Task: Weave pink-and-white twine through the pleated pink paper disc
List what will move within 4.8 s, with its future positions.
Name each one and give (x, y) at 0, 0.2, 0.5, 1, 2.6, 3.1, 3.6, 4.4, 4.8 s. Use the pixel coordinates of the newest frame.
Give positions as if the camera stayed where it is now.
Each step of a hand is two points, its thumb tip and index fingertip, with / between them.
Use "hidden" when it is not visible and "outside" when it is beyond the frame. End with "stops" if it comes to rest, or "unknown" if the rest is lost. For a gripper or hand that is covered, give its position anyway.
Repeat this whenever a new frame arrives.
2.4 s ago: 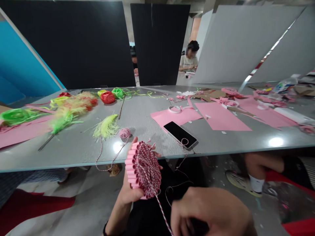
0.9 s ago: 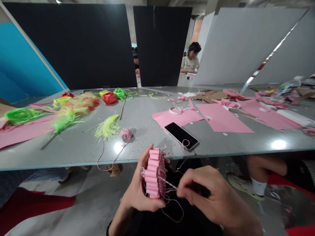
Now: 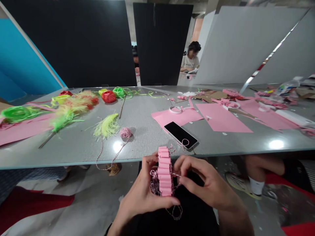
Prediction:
pleated pink paper disc: (164, 172) (167, 168) (160, 146) (163, 137) (167, 138) stops
pink-and-white twine: (174, 187) (184, 178) (161, 180) (154, 169) (149, 170) (149, 171) (149, 173) (158, 173) (148, 173)
left hand: (178, 209)/(160, 162) (179, 204)/(164, 160) (153, 149)/(161, 140) (145, 139)/(150, 143) (103, 150)/(99, 154) unknown
right hand: (180, 179)/(186, 183) (193, 163)/(193, 172) (177, 136)/(178, 143) (179, 132)/(180, 137) (181, 130)/(179, 135) (183, 130)/(181, 135) (182, 130)/(180, 135) (182, 129)/(180, 134) (180, 132)/(177, 137)

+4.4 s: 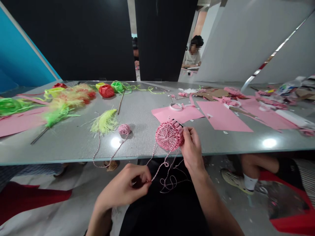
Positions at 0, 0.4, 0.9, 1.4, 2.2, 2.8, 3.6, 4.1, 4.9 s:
pleated pink paper disc: (169, 136) (168, 137) (163, 143) (155, 149) (158, 149) (161, 150) (160, 150) (161, 150) (162, 153)
pink-and-white twine: (158, 172) (148, 171) (174, 175) (174, 181) (174, 189) (171, 184) (170, 191) (174, 189) (172, 188)
left hand: (146, 183)/(145, 186) (117, 165)/(116, 162) (171, 156)/(168, 146) (161, 163)/(160, 156) (165, 163)/(163, 155) (167, 165)/(166, 157) (167, 165)/(166, 158) (168, 166)/(165, 160) (170, 168)/(168, 160)
right hand: (185, 127)/(182, 132) (183, 130)/(180, 135) (173, 146)/(174, 152) unknown

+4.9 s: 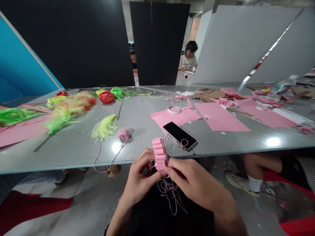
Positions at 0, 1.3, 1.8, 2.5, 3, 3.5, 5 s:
right hand: (167, 170)/(171, 181) (168, 198)/(183, 199) (165, 173)/(177, 180) (176, 222)/(194, 223) outside/(196, 232) outside/(203, 232) (167, 176)/(176, 185)

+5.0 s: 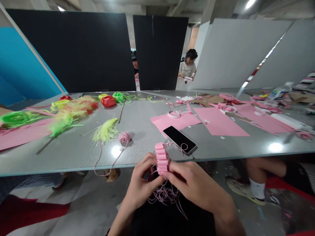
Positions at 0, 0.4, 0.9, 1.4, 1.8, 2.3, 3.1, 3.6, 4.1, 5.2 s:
right hand: (167, 180)/(175, 189) (165, 180)/(177, 187) (165, 177)/(177, 186) (167, 181)/(174, 192) (168, 178)/(176, 188) (166, 178)/(175, 186) (165, 184)/(176, 191) (164, 187)/(179, 192) (165, 187)/(181, 188) (172, 204)/(186, 209)

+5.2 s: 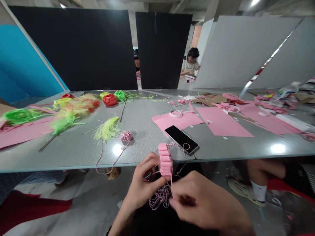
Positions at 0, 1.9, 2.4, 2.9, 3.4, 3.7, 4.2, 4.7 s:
pleated pink paper disc: (165, 160) (163, 157) (165, 158) (173, 157) (175, 158) (174, 158) (172, 156) (172, 159)
pink-and-white twine: (162, 196) hidden (168, 195) (177, 193) (180, 190) (174, 190) (172, 192) (171, 195)
left hand: (172, 175)/(168, 169) (171, 174)/(168, 168) (171, 174)/(169, 168) (177, 173)/(179, 165) (182, 175)/(181, 170) (179, 173)/(180, 165) (178, 171)/(178, 166) (177, 174)/(177, 170)

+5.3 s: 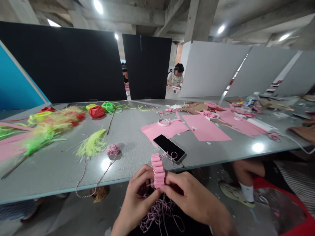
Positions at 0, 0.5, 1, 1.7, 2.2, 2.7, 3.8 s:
pleated pink paper disc: (158, 171) (158, 171) (159, 171) (158, 170) (156, 170) (157, 169) (165, 180)
pink-and-white twine: (157, 212) (158, 212) (157, 211) (157, 210) (157, 213) (157, 213) (167, 221)
left hand: (164, 188)/(163, 184) (164, 189)/(163, 187) (164, 189)/(163, 187) (165, 185)/(163, 187) (163, 182)/(159, 185) (163, 184)/(160, 183) (170, 199)/(164, 198)
right hand: (163, 193)/(169, 202) (163, 194)/(170, 198) (163, 186)/(167, 196) (164, 182)/(167, 183) outside (167, 230)/outside outside

